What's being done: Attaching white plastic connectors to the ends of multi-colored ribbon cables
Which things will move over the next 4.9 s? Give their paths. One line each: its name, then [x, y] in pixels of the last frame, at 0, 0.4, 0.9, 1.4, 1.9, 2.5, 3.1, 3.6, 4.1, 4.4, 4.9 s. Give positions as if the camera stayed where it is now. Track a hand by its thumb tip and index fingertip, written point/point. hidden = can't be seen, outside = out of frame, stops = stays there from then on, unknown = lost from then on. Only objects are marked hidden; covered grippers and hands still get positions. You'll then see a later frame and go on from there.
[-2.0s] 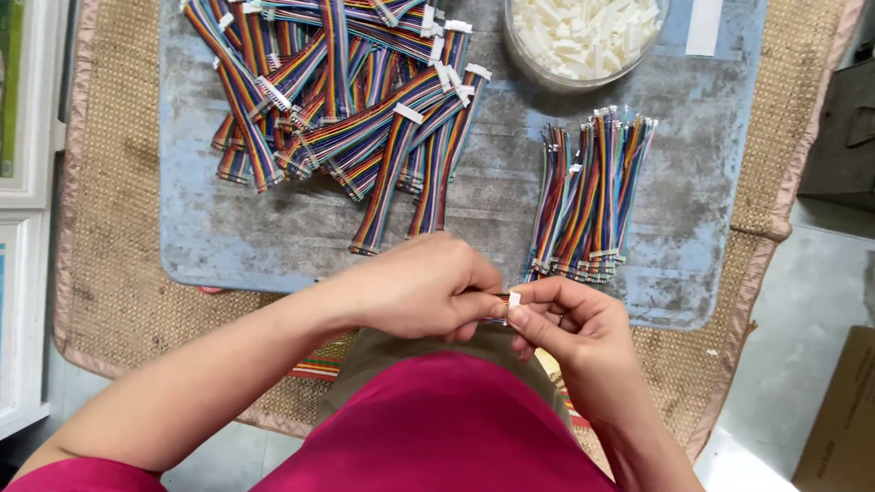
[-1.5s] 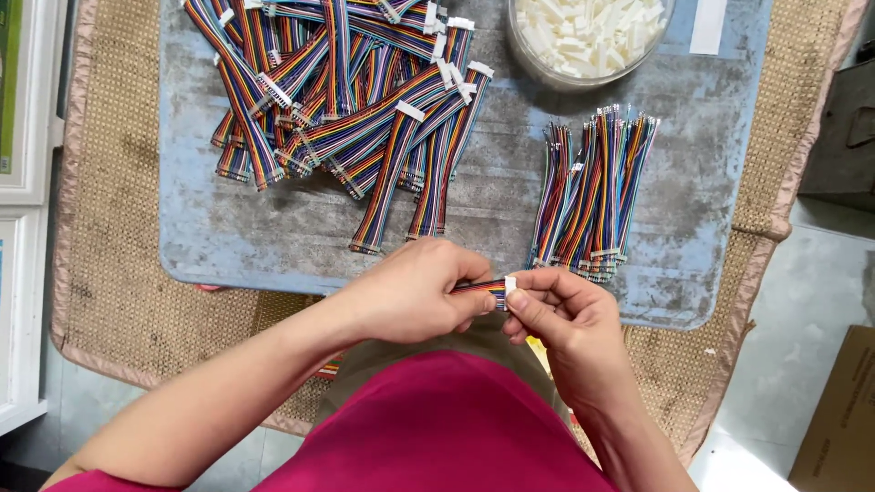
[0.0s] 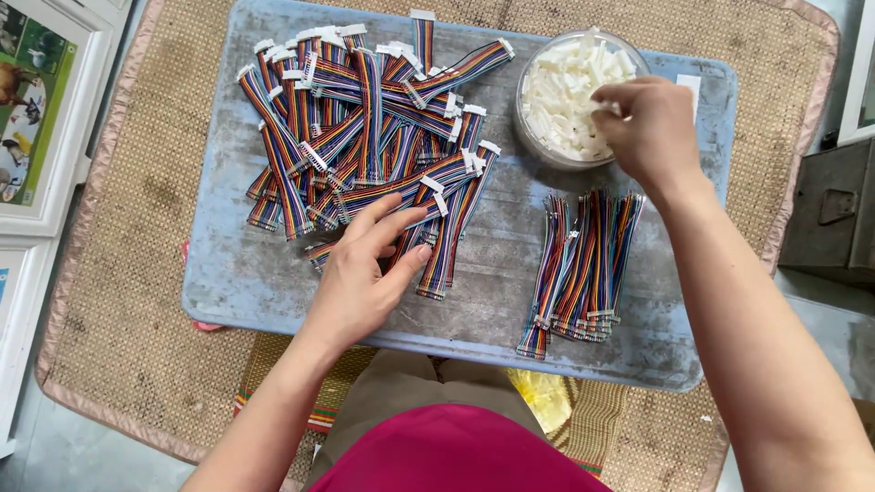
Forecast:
bunch of white plastic connectors: [606, 107] [637, 109] [528, 270] [614, 312] [625, 337] hidden hidden [556, 395] [610, 339] [600, 348] [583, 363]
rainbow ribbon cable: hidden hidden hidden hidden [596, 261] [575, 265] [542, 268] [505, 299] [496, 373] [498, 369] [490, 361]
left hand: [423, 250]/[427, 213] [451, 258]/[458, 229] [525, 302]/[522, 245] [561, 314]/[567, 282] [538, 331]/[547, 315] [575, 341]/[551, 364] [563, 328]/[571, 311] [518, 244]/[533, 247] [558, 347]/[543, 369] [554, 342]/[558, 352] [546, 338]/[545, 346]
right hand: [599, 114]/[594, 95] [624, 120]/[629, 98] [532, 277]/[532, 248] [618, 267]/[600, 255] [580, 318]/[612, 316] [575, 355]/[575, 384] [546, 351]/[560, 392] [515, 382]/[502, 400] [559, 308]/[541, 312] [569, 307]/[544, 318] [576, 304]/[576, 380]

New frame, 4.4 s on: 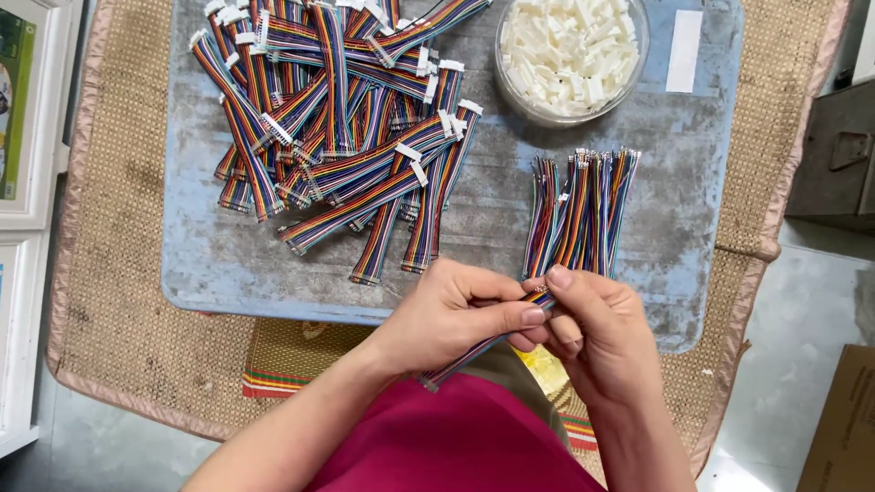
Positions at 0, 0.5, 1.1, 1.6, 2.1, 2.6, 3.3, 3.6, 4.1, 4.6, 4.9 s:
bunch of white plastic connectors: [589, 317] [571, 333] [568, 336] [567, 338] [557, 341] [560, 337] [561, 326] [572, 334] [583, 329] stops
rainbow ribbon cable: [487, 342] [478, 335] [477, 329] [478, 330] [470, 325] [460, 331] [450, 355] [450, 347] [439, 336] stops
left hand: [539, 314]/[544, 324] [532, 310]/[531, 317] [528, 308]/[532, 316] [525, 311]/[536, 306] [516, 301]/[523, 309] [501, 317]/[511, 323] [512, 367]/[498, 377] [515, 357]/[516, 364] [503, 346]/[498, 355] stops
right hand: [556, 275]/[531, 288] [563, 273]/[564, 352] [558, 276]/[565, 355] [557, 280]/[563, 362] [555, 277]/[518, 323] [543, 296]/[532, 273] [519, 332]/[511, 299] [523, 329]/[510, 326] [535, 329]/[520, 320] [532, 334]/[517, 321] [534, 339]/[519, 320]

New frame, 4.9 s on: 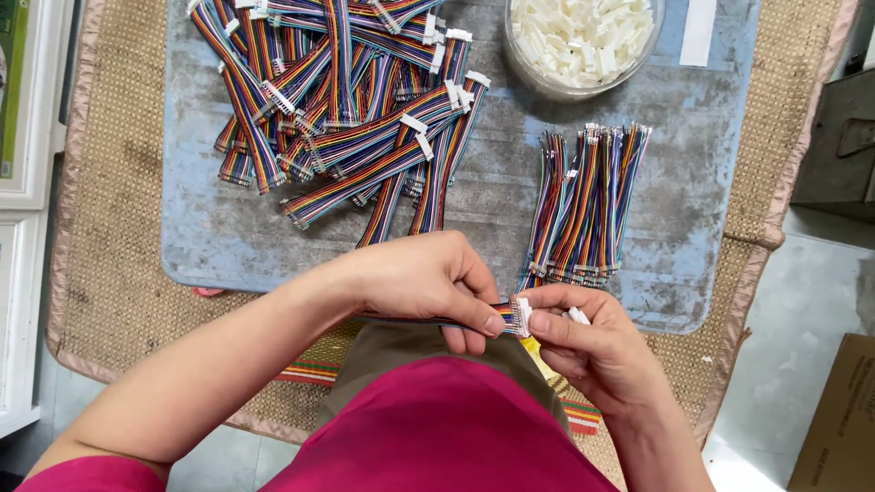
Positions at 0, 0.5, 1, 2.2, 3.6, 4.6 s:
bunch of white plastic connectors: [578, 316] [578, 315] [568, 321] [603, 292] [600, 318] [623, 286]
rainbow ribbon cable: [437, 318] [437, 317] [434, 318] [418, 246] [362, 158] [362, 158]
white plastic connector: [522, 316] [522, 309] [514, 307] [492, 211] [391, 88] [391, 88]
rainbow ribbon cable: hidden hidden hidden hidden [550, 212] [502, 319]
left hand: [503, 330]/[490, 340] [499, 328]/[484, 337] [501, 327]/[477, 333] [475, 231]/[479, 235] [560, 292]/[575, 278] [564, 284]/[561, 295]
right hand: [533, 323]/[518, 305] [525, 320]/[522, 301] [513, 321]/[518, 306] [560, 269]/[548, 270] [554, 294]/[561, 326] [578, 256]/[546, 255]

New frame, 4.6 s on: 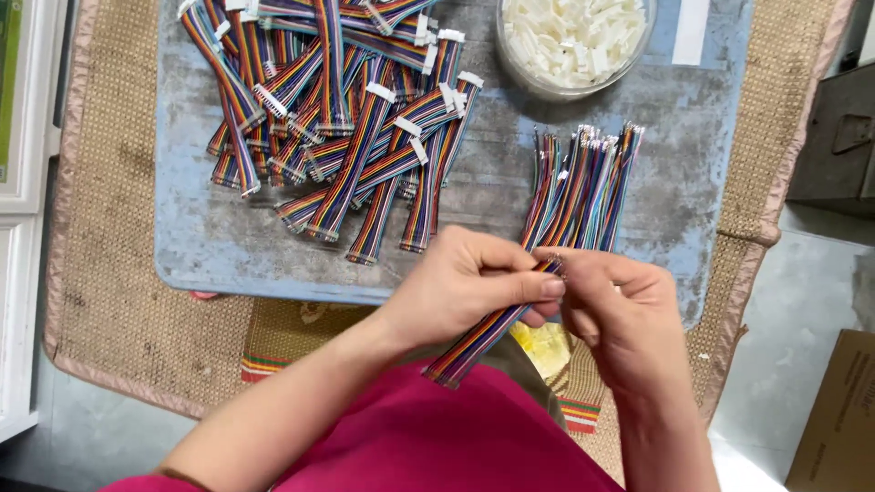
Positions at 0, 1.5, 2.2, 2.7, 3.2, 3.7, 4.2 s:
bunch of white plastic connectors: [617, 288] [559, 304] [543, 291] [519, 302] [494, 314] [530, 285] [543, 291]
rainbow ribbon cable: [496, 323] [463, 293] [451, 283] [399, 266] [397, 305] [405, 304] [407, 304]
white plastic connector: hidden hidden hidden [446, 275] [456, 281] [500, 291] [503, 295]
left hand: [557, 287]/[555, 298] [503, 269]/[517, 275] [495, 263]/[505, 265] [427, 241]/[439, 245] [452, 304]/[463, 302] [469, 306]/[478, 307] [473, 310]/[479, 315]
right hand: [571, 258]/[540, 257] [558, 281]/[539, 242] [537, 251]/[528, 232] [447, 285]/[444, 269] [467, 289]/[458, 286] [511, 302]/[498, 285] [513, 307]/[500, 286]

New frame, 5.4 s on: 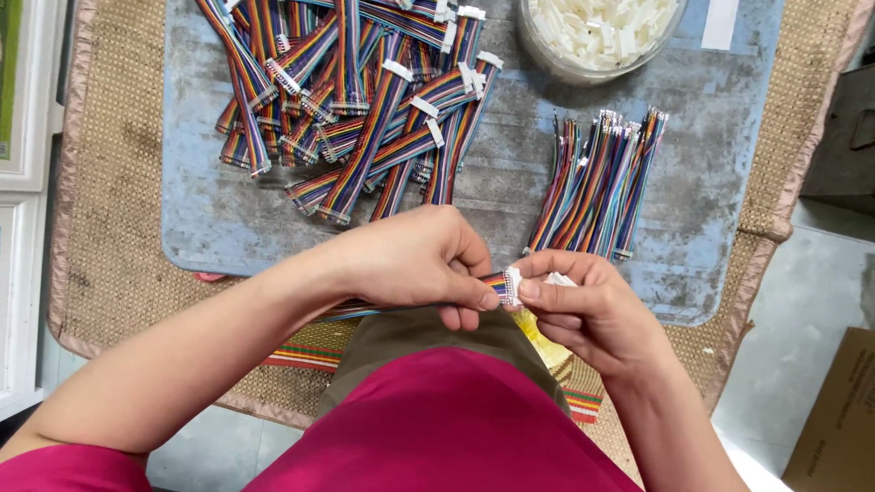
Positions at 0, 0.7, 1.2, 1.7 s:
bunch of white plastic connectors: [559, 282] [553, 296] [552, 278] [620, 283]
rainbow ribbon cable: [418, 298] [421, 288] [429, 270] [331, 108]
white plastic connector: [513, 286] [502, 279] [508, 256] [408, 58]
left hand: [488, 303]/[489, 313] [471, 287]/[469, 310] [486, 258]/[464, 277] [477, 162]/[477, 92]
right hand: [520, 294]/[509, 279] [501, 288]/[503, 275] [506, 269]/[508, 259] [573, 264]/[594, 266]

